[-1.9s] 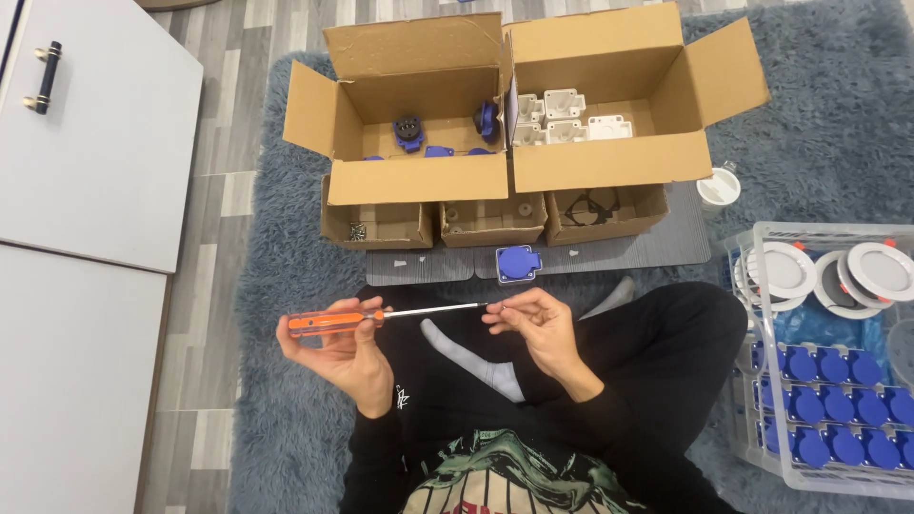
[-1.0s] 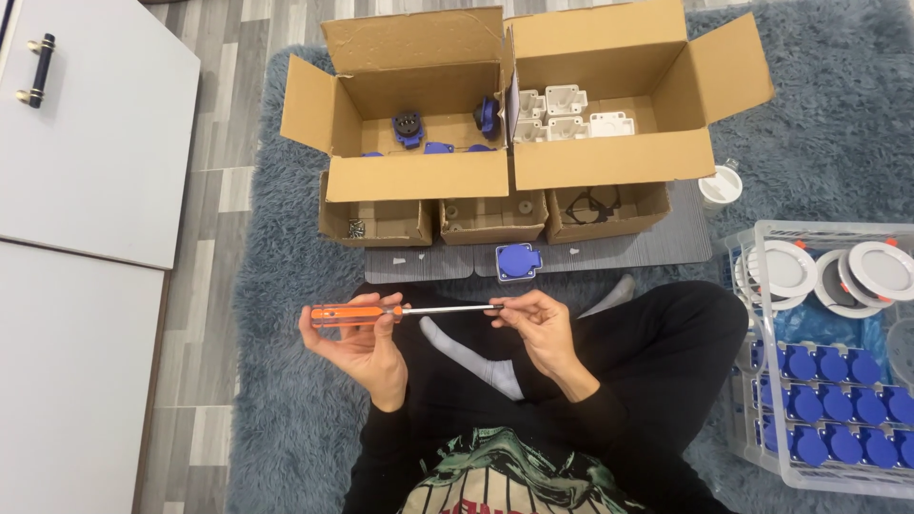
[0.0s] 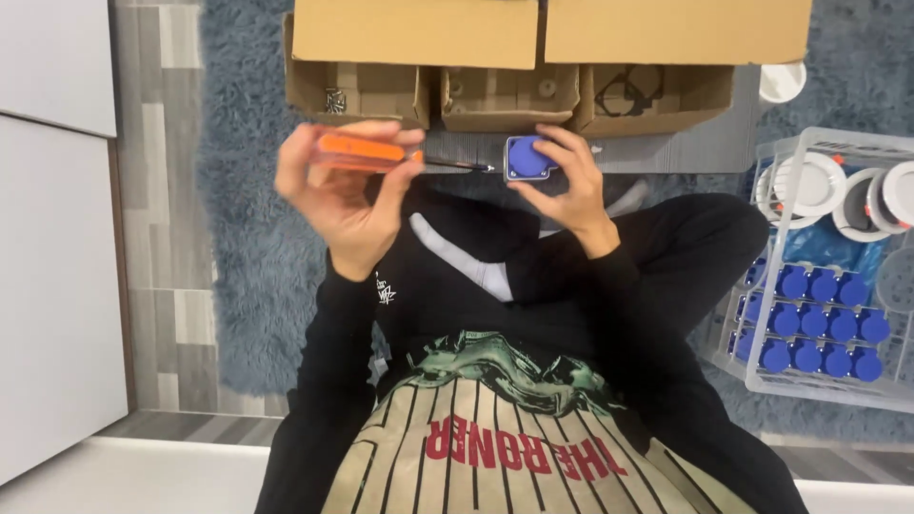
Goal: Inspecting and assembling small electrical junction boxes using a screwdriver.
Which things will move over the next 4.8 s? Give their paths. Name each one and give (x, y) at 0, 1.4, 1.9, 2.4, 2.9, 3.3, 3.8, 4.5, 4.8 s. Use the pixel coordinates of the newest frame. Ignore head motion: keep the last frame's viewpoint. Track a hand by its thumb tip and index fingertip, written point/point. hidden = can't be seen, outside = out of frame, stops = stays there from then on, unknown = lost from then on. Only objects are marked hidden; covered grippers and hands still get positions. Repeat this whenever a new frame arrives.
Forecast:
orange-handled screwdriver: (397, 154) (524, 96) (528, 101) (524, 97) (540, 99) (546, 101) (542, 105) (541, 98) (538, 96)
small metal screw: (490, 168) (543, 156) stops
left hand: (419, 159)/(294, 120) (490, 69)/(524, 14) (503, 80)/(536, 18) (538, 90)/(547, 19) (523, 77)/(556, 15) (528, 79)/(566, 27) (530, 83)/(568, 37) (540, 80)/(571, 12) (562, 100)/(570, 31)

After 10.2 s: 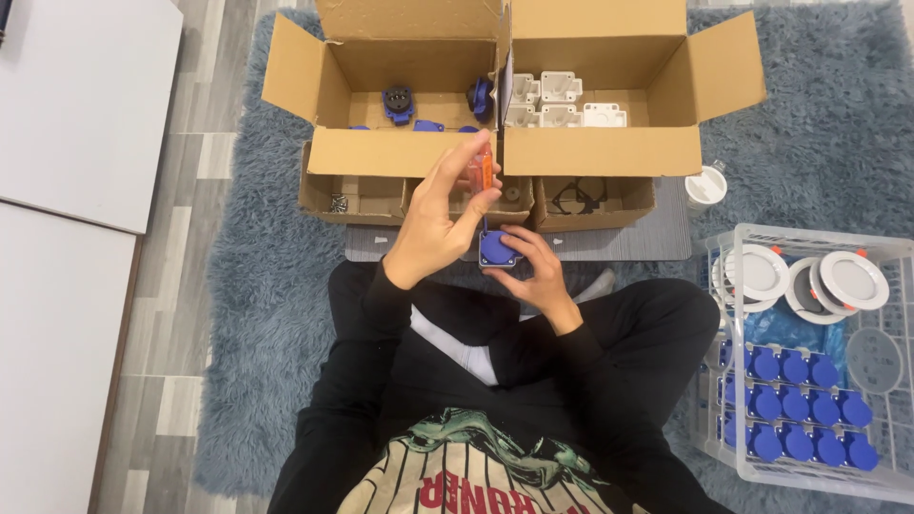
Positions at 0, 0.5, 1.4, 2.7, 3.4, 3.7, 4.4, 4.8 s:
orange-handled screwdriver: (484, 183) (449, 210) (485, 359) stops
white junction box with blue lid: (498, 248) (498, 249) (514, 277) (502, 335) (503, 336) (501, 339) (507, 340) (508, 347)
left hand: (496, 190)/(486, 129) (469, 217)/(443, 167) (475, 357)/(492, 367) (496, 355)/(492, 307) (492, 361)/(495, 316) (493, 354)/(493, 310) (508, 361)/(504, 322) (501, 351)/(502, 319)
right hand: (485, 268)/(502, 237) (486, 267)/(502, 236) (502, 298)/(526, 258) (506, 355)/(509, 315) (518, 336)/(514, 304) (504, 355)/(506, 318) (525, 335)/(515, 316) (509, 374)/(514, 325)

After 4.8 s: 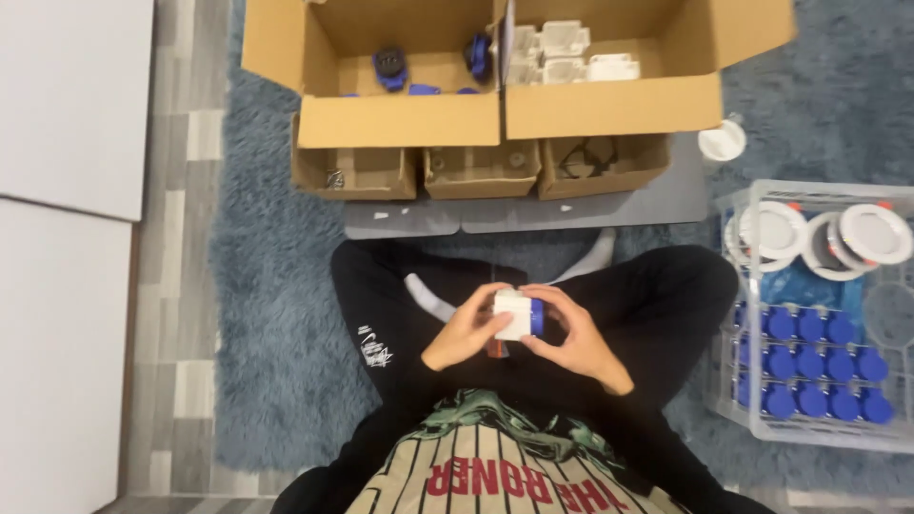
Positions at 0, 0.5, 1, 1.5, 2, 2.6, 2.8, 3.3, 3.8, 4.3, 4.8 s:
white junction box with blue lid: (518, 316) (519, 307) (518, 300) (513, 309) (520, 305) (513, 308) (514, 302) (512, 308) (517, 300) (532, 308) (765, 291)
left hand: (511, 319)/(510, 287) (517, 334)/(512, 286) (514, 330)/(507, 282) (497, 301)/(507, 287) (520, 331)/(513, 289) (504, 306)/(511, 286) (516, 330)/(517, 288) (491, 295)/(505, 282) (518, 325)/(512, 285) (497, 302)/(512, 286) (503, 298)/(502, 271)
right hand: (520, 343)/(524, 293) (531, 314)/(525, 287) (532, 310)/(525, 277) (519, 332)/(519, 294) (531, 311)/(526, 282) (517, 334)/(515, 294) (532, 305)/(526, 272) (517, 334)/(517, 282) (531, 304)/(524, 273) (532, 328)/(531, 286) (741, 316)/(788, 282)

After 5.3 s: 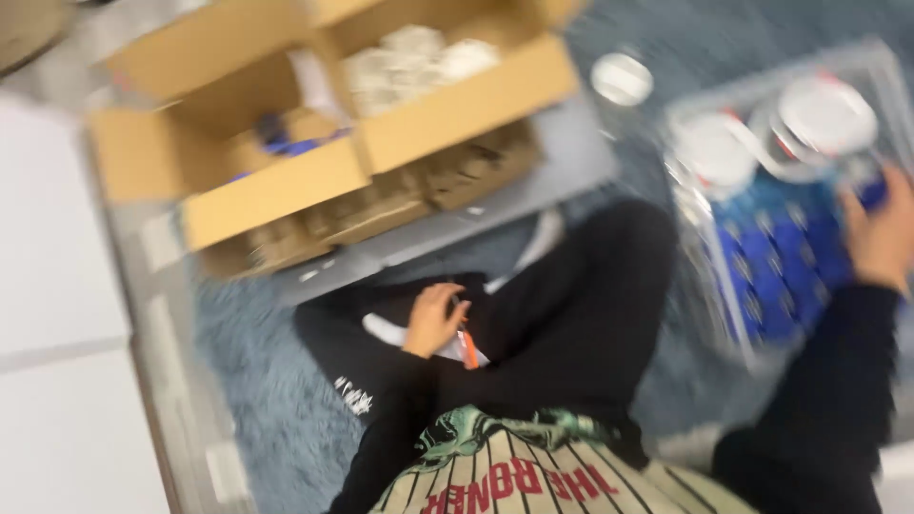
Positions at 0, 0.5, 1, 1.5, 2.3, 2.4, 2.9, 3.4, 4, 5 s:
white junction box with blue lid: (865, 188) (862, 202) (846, 223) stops
blue socket cover with black terminal core: (271, 133) (271, 133) (271, 133) (267, 102) (231, 70) (215, 78) (313, 290) (424, 331) (400, 281) (399, 254)
black rubber gasket: hidden hidden hidden hidden hidden hidden hidden hidden (469, 160) (465, 246)
left hand: (465, 305)/(462, 289) (467, 294)/(463, 280) (423, 309)/(429, 278) (309, 123)/(281, 81) (260, 89)/(222, 53) (247, 93)/(200, 50) (316, 295)/(316, 248) (444, 341)/(433, 303) (429, 283)/(399, 262) (435, 260)/(392, 235)
right hand: (845, 195)/(883, 165) (855, 190)/(873, 176) (739, 193)/(749, 179) (597, 205)/(607, 197) (599, 198)/(602, 187) (588, 188)/(591, 173) (448, 167)/(478, 165) (455, 154)/(499, 149) (477, 149)/(465, 143) (476, 247)/(471, 219)

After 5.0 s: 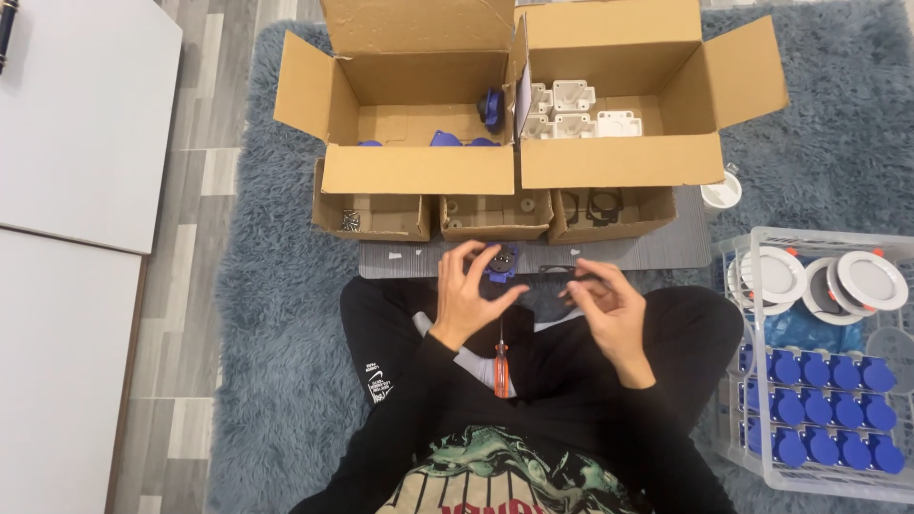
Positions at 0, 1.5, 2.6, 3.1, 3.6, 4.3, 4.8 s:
blue socket cover with black terminal core: (500, 266) (507, 260) (509, 269) (509, 270) (508, 271) (509, 288) (513, 293)
black rubber gasket: (563, 280) (510, 256) (510, 268) (509, 268) (508, 271) (511, 287) (514, 293)
left hand: (524, 283)/(500, 247) (492, 267)/(500, 264) (498, 279)/(498, 281) (505, 294)/(493, 287) (515, 299)/(489, 271) (519, 314)/(485, 281) (517, 315)/(490, 285)
right hand: (572, 284)/(578, 258) (521, 268)/(520, 265) (522, 277)/(520, 276) (522, 281)/(522, 279) (522, 284)/(521, 282) (539, 271)/(533, 266) (529, 283)/(532, 279)

